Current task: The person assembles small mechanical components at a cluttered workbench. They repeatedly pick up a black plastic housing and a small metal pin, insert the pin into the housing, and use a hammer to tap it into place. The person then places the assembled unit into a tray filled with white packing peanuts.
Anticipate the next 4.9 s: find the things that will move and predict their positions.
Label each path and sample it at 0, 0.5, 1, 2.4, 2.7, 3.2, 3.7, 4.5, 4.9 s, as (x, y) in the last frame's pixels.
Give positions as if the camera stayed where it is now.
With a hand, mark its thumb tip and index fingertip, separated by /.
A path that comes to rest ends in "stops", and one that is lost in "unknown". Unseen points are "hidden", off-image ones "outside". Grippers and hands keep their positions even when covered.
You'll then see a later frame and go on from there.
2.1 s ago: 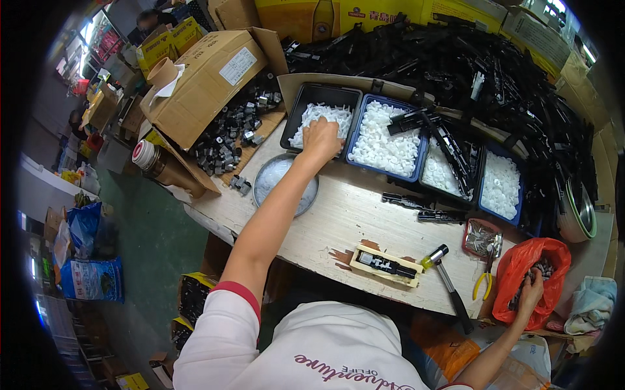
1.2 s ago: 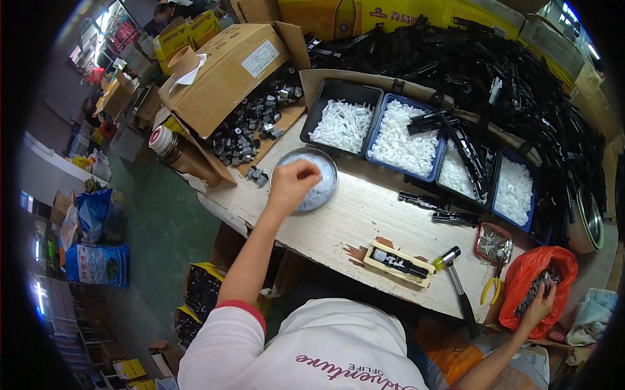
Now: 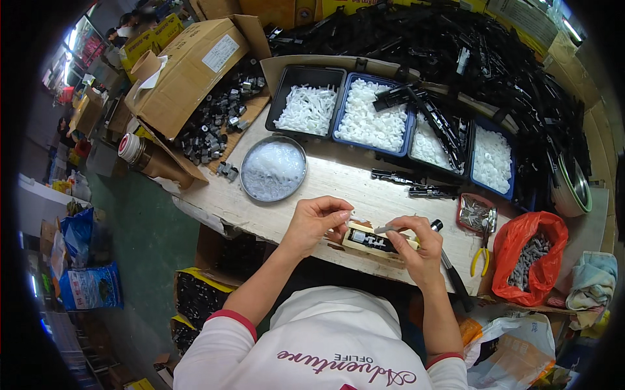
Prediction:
black plastic housing half: (434, 192) (434, 192) (434, 192) (434, 192) (431, 191) (416, 209) (371, 215) stops
black plastic housing half: (396, 177) (396, 177) (396, 177) (396, 177) (396, 177) (396, 177) (393, 174) (399, 219) (385, 232)
small gray plastic strip: (387, 229) (375, 232) (406, 248) (397, 248) (398, 248) (398, 248) (398, 248) (398, 248) hidden
small white plastic lever: (352, 214) (357, 227) hidden hidden hidden hidden hidden hidden hidden
left hand: (346, 214)/(349, 209) (355, 220)/(358, 218) (373, 247)/(377, 228) (371, 250)/(376, 248) (373, 251)/(378, 248) (374, 234)/(379, 224) (357, 225)/(359, 214) (377, 238)/(380, 227) (340, 223)/(339, 213)
right hand: (388, 236)/(392, 225) (386, 241)/(389, 236) (417, 252)/(416, 249) (411, 247)/(415, 246) (430, 199)/(431, 191) (415, 212)/(421, 206) (397, 191)/(402, 180) (398, 219)/(412, 194) (385, 240)/(384, 218)

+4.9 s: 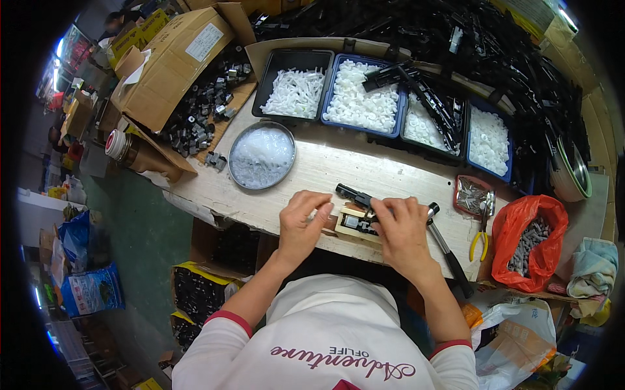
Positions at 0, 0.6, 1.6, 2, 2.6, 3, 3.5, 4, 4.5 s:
hammer with yellow and black head: (442, 245) (442, 245) (426, 260) (431, 256) (417, 240) (428, 240) (444, 237) stops
yellow-handled pliers: (482, 230) (482, 230) (482, 230) (482, 230) (482, 230) (482, 230) (483, 227) (440, 246) (385, 244)
black plastic housing with gears: (367, 226) (367, 226) (367, 226) (367, 226) (367, 226) (367, 226) (381, 217) (353, 224) (348, 230)
black plastic housing half: (379, 216) (374, 219) (375, 226) (375, 226) (375, 226) (375, 226) (382, 212) (355, 220) (350, 226)
left hand: (332, 208)/(331, 198) (330, 212)/(330, 201) (353, 236)/(379, 235) (349, 231)/(377, 221) (347, 228)/(353, 191) (334, 235)/(335, 197) (371, 223)/(384, 205) (362, 219)/(367, 207) (363, 230)/(360, 216)
right hand: (380, 225)/(378, 202) (360, 231)/(355, 208) (412, 255)/(414, 245) (414, 246)/(420, 245) (386, 220)/(392, 219) (394, 213)/(401, 215) (468, 235)/(476, 231) (429, 245)/(435, 240) (378, 258)/(388, 251)

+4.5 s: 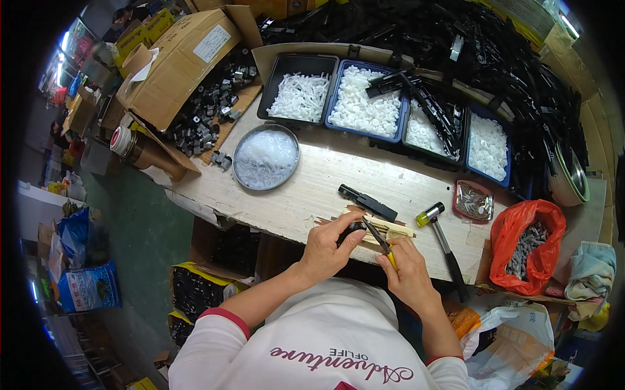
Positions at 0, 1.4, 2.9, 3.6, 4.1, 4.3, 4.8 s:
yellow-handled pliers: (385, 246) (480, 238) stops
black plastic housing half: (368, 203) (367, 203) (372, 229) (375, 230) (382, 229) stops
small gray and black block: hidden (220, 157) (327, 221) (354, 224) stops
left hand: (363, 232)/(361, 218) (230, 170)/(226, 162) (320, 216)/(322, 212) (352, 224)/(348, 216) (356, 188)/(351, 182) (360, 138)/(354, 131) (376, 116)/(368, 108)
right hand: (378, 259)/(387, 253) (390, 217)/(391, 202) (385, 245)/(383, 237) (387, 247)/(382, 240) (464, 223)/(469, 214) (474, 227)/(477, 219) (462, 202)/(464, 199)

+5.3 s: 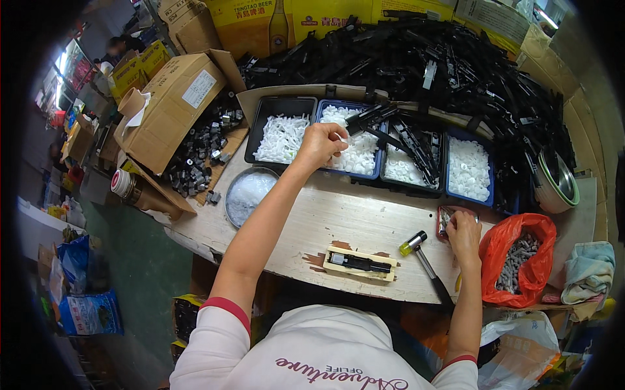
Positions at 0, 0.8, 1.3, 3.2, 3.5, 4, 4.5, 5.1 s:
small white plastic gear: (344, 140) (358, 235) (360, 251) (348, 262) (348, 262) (348, 262) hidden hidden
small white plastic gear: hidden hidden hidden hidden hidden hidden (388, 238) (368, 256)
small metal pin: hidden (427, 224) (362, 247) hidden hidden hidden hidden hidden
small metal pin: hidden hidden hidden hidden hidden hidden (393, 235) (373, 252)
left hand: (346, 147)/(348, 139) (355, 239)/(360, 228) (359, 256)/(365, 233) (367, 233)/(367, 223) (401, 167)/(400, 166) (404, 170)/(400, 168) (390, 239)/(391, 241) (362, 257)/(365, 253)
right hand: (452, 223)/(454, 221) (427, 235)/(425, 230) (377, 254)/(365, 248) (435, 230)/(437, 227) (450, 227)/(450, 224) (453, 230)/(455, 225) (397, 241)/(398, 238) (381, 249)/(378, 247)

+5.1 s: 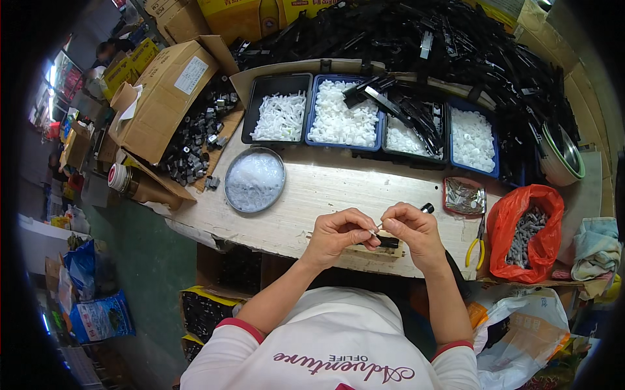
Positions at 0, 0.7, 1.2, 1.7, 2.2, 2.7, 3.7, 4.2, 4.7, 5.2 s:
small white plastic gear: (374, 231) (372, 225) (359, 236) hidden hidden hidden hidden hidden hidden hidden
small white plastic gear: hidden hidden hidden hidden hidden hidden (432, 184) (397, 223) (386, 224) (377, 232)
small metal pin: hidden hidden hidden hidden hidden hidden (452, 198) (401, 217) (386, 220) hidden
left hand: (368, 232)/(371, 228) (361, 227)/(367, 224) (353, 238)/(357, 227) (357, 251)/(361, 234) (360, 245)/(361, 236) (469, 156)/(467, 149) (436, 170)/(437, 181) (393, 222)/(398, 220) (382, 228)/(384, 223) (370, 229)/(372, 222)
right hand: (387, 223)/(384, 221) (378, 228)/(377, 224) (379, 243)/(380, 240) (369, 244)/(368, 241) (431, 225)/(431, 220) (447, 201)/(449, 198) (456, 203)/(454, 200) (416, 219)/(408, 214) (396, 226)/(389, 218) (385, 234)/(386, 230)

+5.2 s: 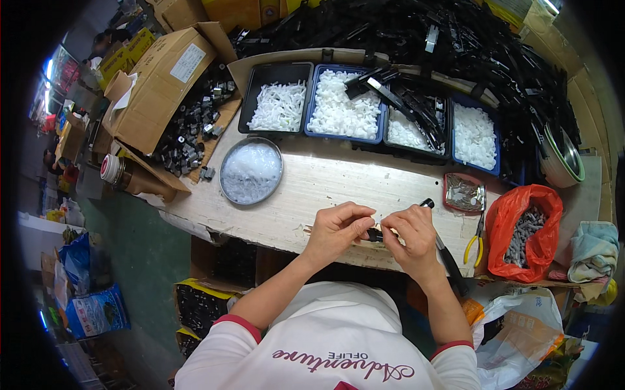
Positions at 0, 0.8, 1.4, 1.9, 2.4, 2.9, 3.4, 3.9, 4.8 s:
small gray plastic strip: hidden hidden hidden hidden hidden hidden (458, 206) (361, 216) (386, 235)
small white plastic lever: hidden hidden hidden hidden (279, 93) (278, 134) (278, 183) (339, 206) hidden
left hand: (370, 223)/(372, 216) (360, 238)/(360, 234) (367, 240)/(368, 232) (300, 100)/(298, 95) (281, 100)/(279, 94) (267, 183)/(266, 179) (274, 183)/(273, 179) (337, 206)/(339, 203) (365, 239)/(368, 222)
right hand: (384, 229)/(386, 224) (406, 225)/(405, 220) (522, 227)/(532, 216) (522, 229)/(529, 217) (524, 224)/(527, 219) (534, 210)/(534, 205) (457, 215)/(456, 201) (374, 226)/(368, 215) (400, 244)/(399, 232)

